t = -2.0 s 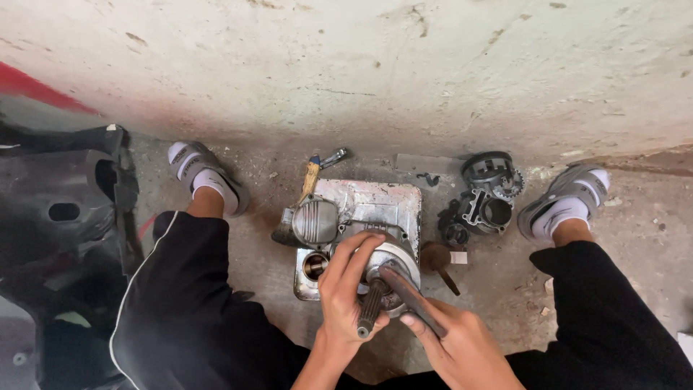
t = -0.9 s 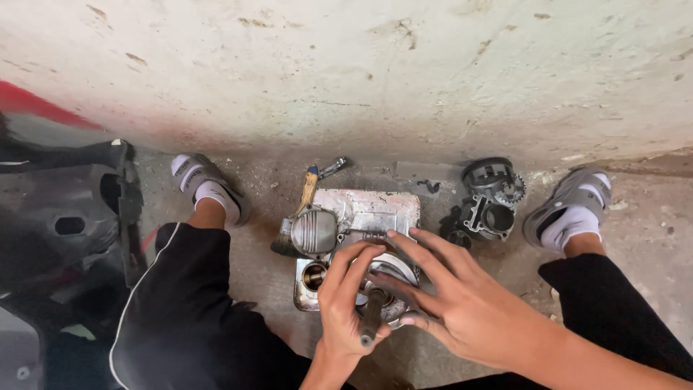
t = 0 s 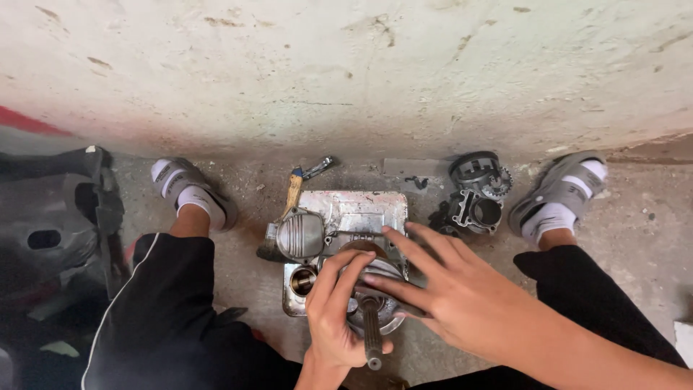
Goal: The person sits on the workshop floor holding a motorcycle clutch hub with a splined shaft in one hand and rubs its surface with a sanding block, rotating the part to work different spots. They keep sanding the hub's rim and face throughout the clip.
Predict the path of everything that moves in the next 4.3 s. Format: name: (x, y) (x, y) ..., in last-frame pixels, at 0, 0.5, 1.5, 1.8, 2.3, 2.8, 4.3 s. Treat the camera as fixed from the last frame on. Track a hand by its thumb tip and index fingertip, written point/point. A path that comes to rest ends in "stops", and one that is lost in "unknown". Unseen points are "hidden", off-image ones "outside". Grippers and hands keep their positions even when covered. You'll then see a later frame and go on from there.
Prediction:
metal clutch hub with splined shaft: (372, 296) (371, 296) (371, 295) (372, 297) (367, 297) (368, 303) (307, 279)
flat dark sanding block: (390, 295) (389, 293) (392, 287) (396, 288) (392, 288) (409, 307) (413, 305)
left hand: (401, 340)/(366, 254) (387, 336)/(367, 253) (401, 342)/(363, 254) (401, 342)/(365, 254) (392, 342)/(360, 253) (365, 343)/(357, 255) (315, 345)/(307, 206)
right hand: (417, 317)/(383, 278) (411, 320)/(374, 273) (408, 311)/(370, 265) (417, 318)/(383, 269) (414, 318)/(376, 271) (424, 337)/(382, 292) (460, 332)/(411, 283)

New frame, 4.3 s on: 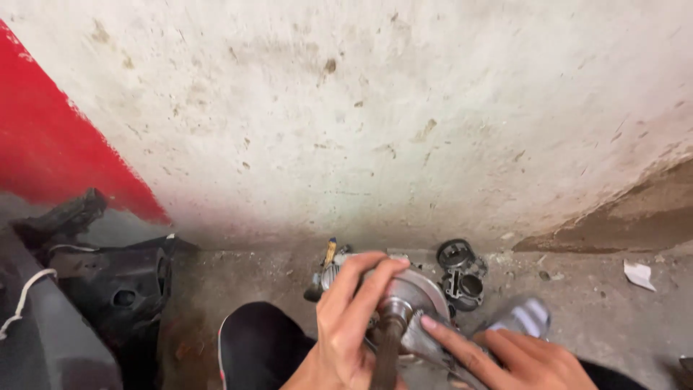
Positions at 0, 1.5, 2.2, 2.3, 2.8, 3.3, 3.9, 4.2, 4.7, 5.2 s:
metal clutch hub with splined shaft: (401, 312) (401, 242) (404, 232) (406, 234) (403, 231) (406, 232) (409, 234) (411, 239) (412, 243) (410, 245)
flat dark sanding block: (442, 352) (432, 260) (434, 263) (437, 266) (429, 266) (423, 254) (431, 261) (433, 270) (427, 277) (436, 275)
left hand: (417, 357)/(392, 259) (428, 292)/(396, 191) (426, 283)/(405, 185) (428, 290)/(408, 190) (429, 277)/(404, 190) (430, 275)/(405, 192) (427, 285)/(390, 196) (431, 292)/(402, 193) (426, 292)/(411, 203) (428, 291)/(401, 207)
right hand: (481, 379)/(442, 331) (421, 273)/(412, 242) (427, 278)/(413, 275) (430, 276)/(418, 246) (420, 278)/(417, 238) (410, 262)/(412, 220) (421, 271)/(414, 233) (423, 278)/(422, 236) (417, 287)/(423, 244) (428, 285)/(425, 236)

